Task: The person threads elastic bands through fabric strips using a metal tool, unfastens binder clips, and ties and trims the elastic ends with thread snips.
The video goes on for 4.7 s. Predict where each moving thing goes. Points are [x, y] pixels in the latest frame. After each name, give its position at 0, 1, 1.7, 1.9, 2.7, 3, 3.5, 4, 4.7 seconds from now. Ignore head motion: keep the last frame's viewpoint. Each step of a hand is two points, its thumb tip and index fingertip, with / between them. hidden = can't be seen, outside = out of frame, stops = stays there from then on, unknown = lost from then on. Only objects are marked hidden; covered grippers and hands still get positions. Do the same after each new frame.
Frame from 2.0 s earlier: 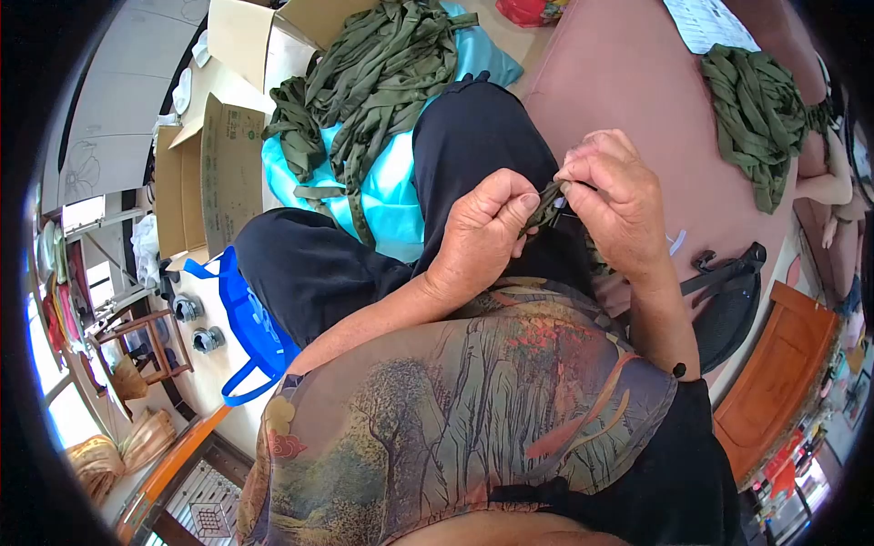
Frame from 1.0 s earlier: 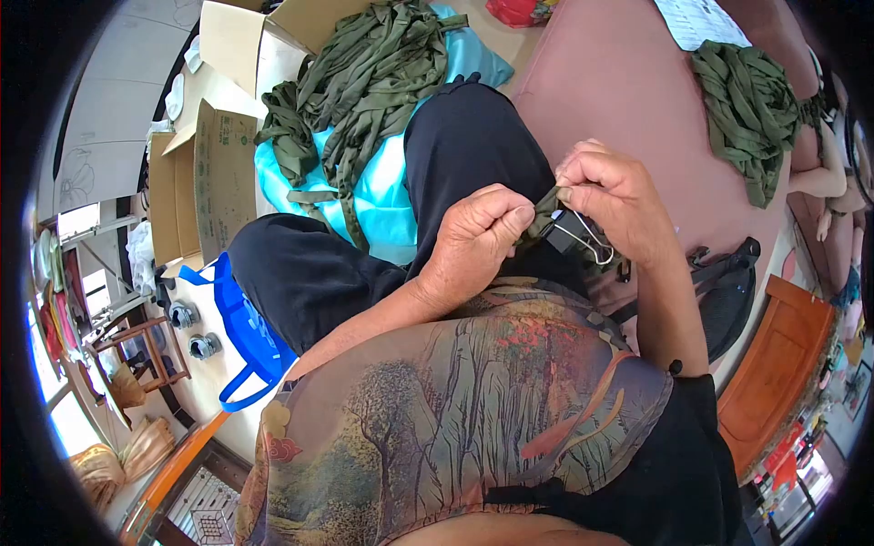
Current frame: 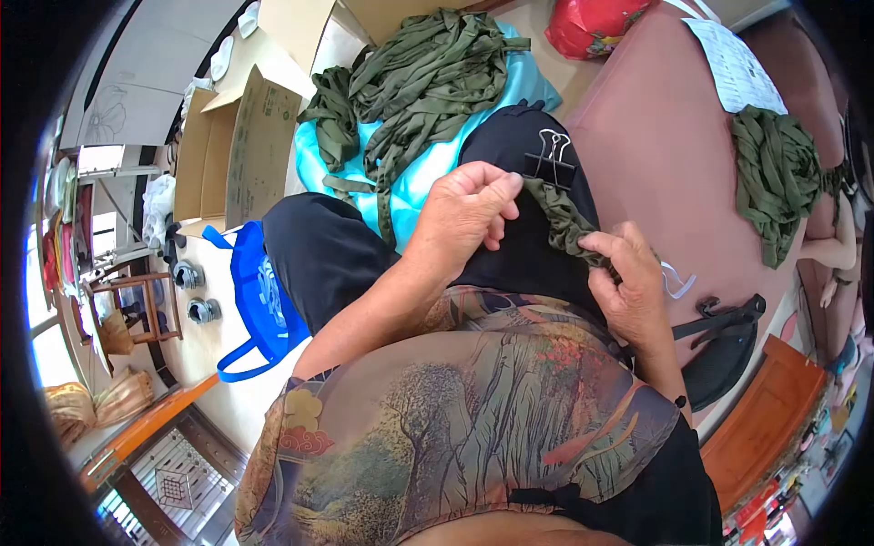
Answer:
green fabric scrunchie: [565, 221] [595, 221] [582, 233] [579, 236] [579, 235] [579, 239] [565, 208] [558, 205] [548, 203]
black binder clip: [549, 168] [576, 172] [561, 196] [554, 199] [552, 203] [541, 211] [523, 226] [519, 221] [502, 217]
left hand: [512, 174]/[513, 188] [539, 178]/[545, 177] [538, 219]/[552, 210] [534, 227]/[545, 218] [531, 234]/[550, 223] [538, 239]/[535, 229] [513, 194]/[506, 196] [509, 194]/[501, 193] [513, 167]/[522, 171]
right hand: [601, 268]/[590, 240] [623, 256]/[623, 217] [621, 236]/[605, 215] [615, 234]/[601, 212] [618, 233]/[603, 212] [616, 235]/[602, 212] [616, 241]/[607, 207] [613, 236]/[599, 203] [554, 238]/[564, 201]

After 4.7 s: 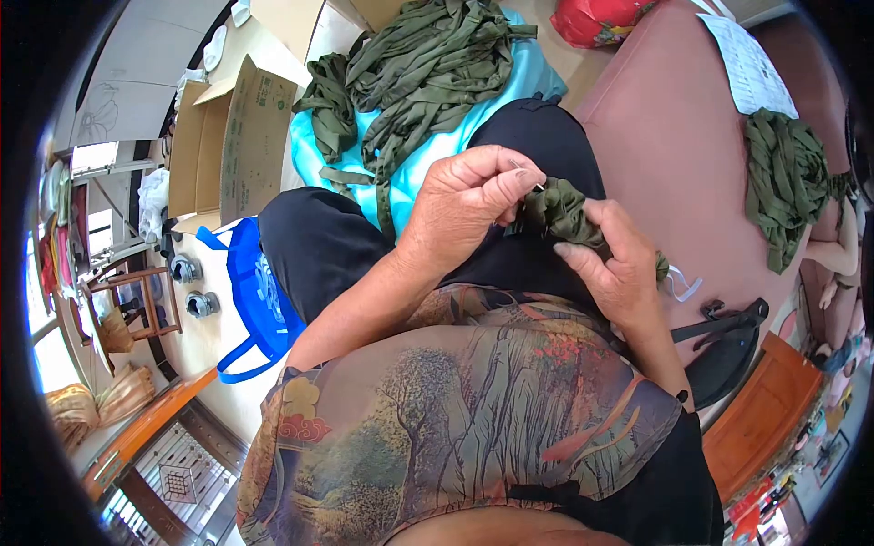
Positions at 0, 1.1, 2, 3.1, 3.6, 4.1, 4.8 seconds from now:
green fabric scrunchie: [563, 213] [597, 192] [566, 165] [571, 187] [566, 214] [590, 264] [579, 264]
black binder clip: [513, 227] [544, 193] [513, 165] [509, 166] [515, 204] [560, 232] [543, 251]
thin metal threading tool: [539, 187] [539, 116] [475, 83] [510, 97] [484, 115] [441, 90] [678, 156]
white elastic band: hidden hidden hidden hidden hidden [538, 171] [595, 224]
left hand: [527, 174]/[535, 177] [499, 65]/[519, 83] [430, 45]/[448, 54] [459, 39]/[477, 55] [410, 46]/[423, 57] [373, 34]/[382, 42] [496, 202]/[481, 230]
right hand: [567, 249]/[579, 210] [602, 229]/[624, 200] [610, 217]/[633, 229] [626, 210]/[646, 185] [590, 256]/[603, 240] [591, 246]/[604, 236] [641, 168]/[623, 165]

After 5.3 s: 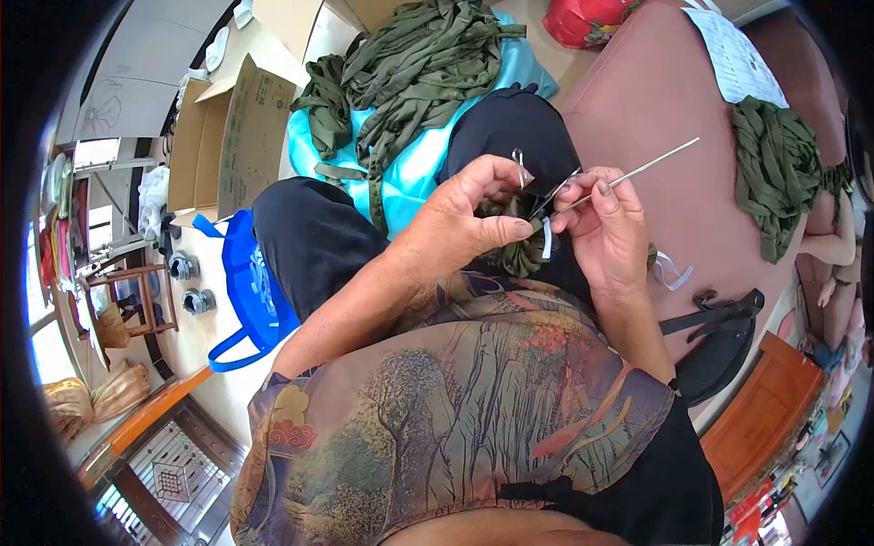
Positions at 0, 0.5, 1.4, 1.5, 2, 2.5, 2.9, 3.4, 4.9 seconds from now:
green fabric scrunchie: [518, 246] [514, 256] [504, 259] [503, 257] [497, 253] [502, 253] [502, 251] [481, 227] [480, 263]
black binder clip: [530, 201] [500, 196] [502, 197] [500, 195] [486, 183] [495, 188] [496, 191] [463, 167] [598, 159]
white elastic band: [548, 238] [550, 237] [550, 224] [546, 228] [547, 205] [547, 215] [542, 221] [511, 181] [513, 233]
left hand: [534, 236]/[531, 169] [533, 226]/[534, 205] [527, 235]/[524, 223] [526, 235]/[524, 219] [516, 202]/[520, 193] [523, 218]/[524, 205] [521, 219]/[522, 217] [494, 192]/[496, 189] [507, 241]/[505, 241]
right hand: [608, 184]/[587, 180] [605, 191]/[585, 188] [568, 211]/[571, 200] [550, 224]/[549, 214] [550, 208]/[545, 213] [546, 210]/[544, 215] [542, 218]/[539, 221] [615, 187]/[619, 188] [614, 171]/[626, 142]

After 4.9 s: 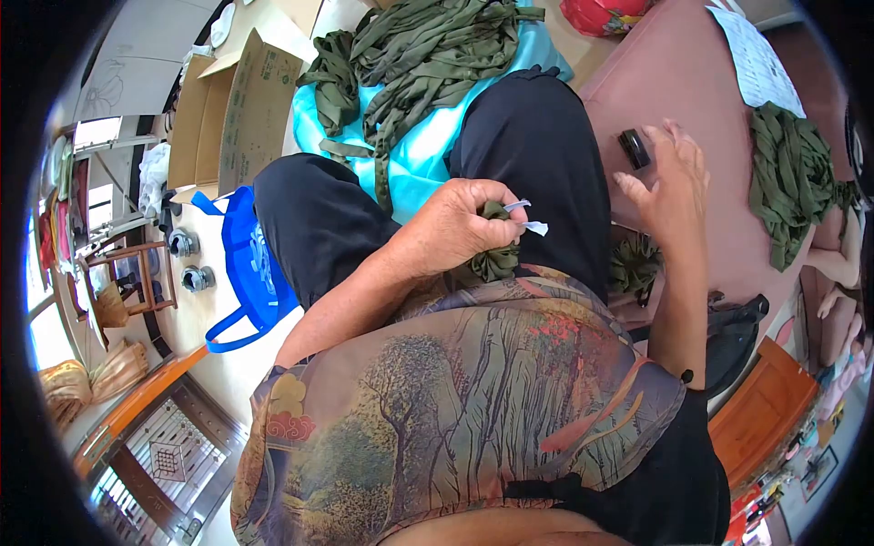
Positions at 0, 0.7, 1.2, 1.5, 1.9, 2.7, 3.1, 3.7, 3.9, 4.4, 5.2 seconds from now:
green fabric scrunchie: [493, 250] [517, 235] [515, 216] [537, 250] [533, 250] [525, 256] [525, 257] [528, 265] [532, 258] [536, 257] [523, 255]
white elastic band: [530, 221] [546, 208] [547, 201] [548, 194] [544, 182] [536, 210] [546, 211] [557, 231] [551, 221] [537, 210] [535, 211]
left hand: [523, 228]/[520, 228] [545, 232]/[539, 216] [535, 212]/[537, 177] [547, 223]/[546, 205] [542, 211]/[545, 212] [533, 217]/[545, 167] [536, 226]/[539, 207] [542, 217]/[548, 211] [533, 214]/[536, 207] [541, 225]/[542, 208] [534, 221]/[524, 215]
right hand: [635, 164]/[651, 135] [543, 199]/[547, 190] [549, 192]/[558, 190] [549, 187]/[555, 182] [548, 204]/[548, 197] [544, 207]/[542, 203] [545, 216]/[543, 208] [557, 226]/[558, 227] [560, 219]/[564, 222] [545, 209]/[547, 211] [549, 216]/[540, 195]

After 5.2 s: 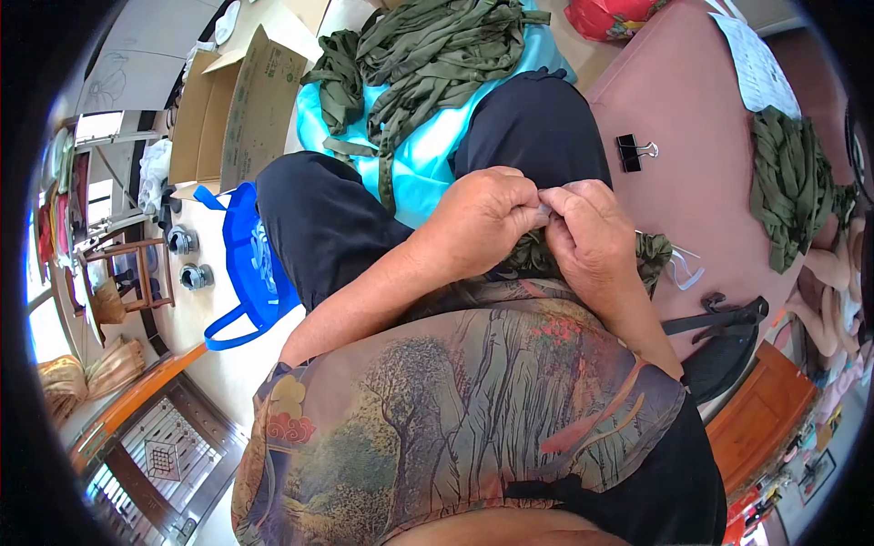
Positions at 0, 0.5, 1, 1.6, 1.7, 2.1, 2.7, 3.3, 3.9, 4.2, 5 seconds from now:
green fabric scrunchie: [533, 253] [538, 253] [527, 250] [519, 238] [509, 230] [520, 233] [510, 219] [452, 124] hidden hidden hidden
white elastic band: [545, 209] [557, 225] [543, 212] [537, 223] [530, 221] [537, 228] [533, 179] [485, 92] hidden hidden hidden
left hand: [543, 218]/[533, 213] [548, 216]/[540, 216] [543, 204]/[540, 221] [512, 178]/[518, 201] [500, 167]/[511, 190] [521, 180]/[523, 197] [524, 232]/[529, 201] [450, 84]/[457, 84] [582, 90]/[582, 90] [637, 178]/[635, 175] [651, 172]/[664, 146]
right hand: [558, 214]/[551, 192] [559, 237]/[558, 226] [550, 217]/[556, 210] [577, 257]/[582, 253] [576, 264]/[582, 259] [561, 245]/[563, 245] [559, 227]/[558, 226] [581, 213]/[578, 202] [707, 306]/[707, 303] [696, 302]/[695, 303] [704, 298]/[705, 297]

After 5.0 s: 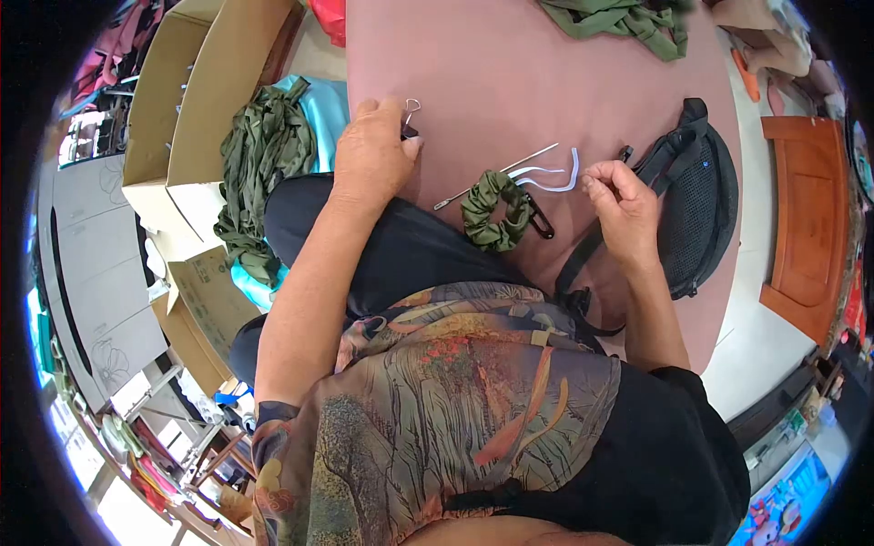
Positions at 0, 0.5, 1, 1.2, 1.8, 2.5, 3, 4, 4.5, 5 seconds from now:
black binder clip: [407, 127] [538, 171] [545, 194] [567, 188] [615, 148] [575, 146] [514, 128] [452, 122] [452, 122] hidden
thin metal threading tool: [497, 176] [497, 176] [497, 176] [497, 176] [497, 176] [497, 176] [497, 176] [513, 180] [493, 202] [456, 241]
green fabric scrunchie: [496, 210] [496, 210] [496, 210] [496, 210] [496, 210] [495, 213] [481, 212] [474, 205] [474, 205] [475, 180]
white elastic band: [549, 176] [549, 176] [549, 176] [549, 176] [549, 176] [534, 196] [511, 180] [468, 146] [450, 150] [486, 134]
left hand: [413, 140]/[398, 109] [550, 175]/[531, 128] [545, 215]/[544, 135] [570, 206]/[578, 132] [579, 149]/[571, 136] [516, 157]/[519, 161] [484, 160]/[489, 158] [429, 131]/[436, 130] [421, 177]/[422, 173] [457, 263]/[404, 177]
right hand: [588, 181]/[589, 179] [543, 216]/[559, 121] [567, 234]/[559, 142] [580, 230]/[563, 136] [638, 184]/[641, 130] [606, 165]/[608, 128] [543, 136]/[535, 105] [533, 176]/[517, 166] [482, 171]/[474, 166] [469, 130]/[464, 144]

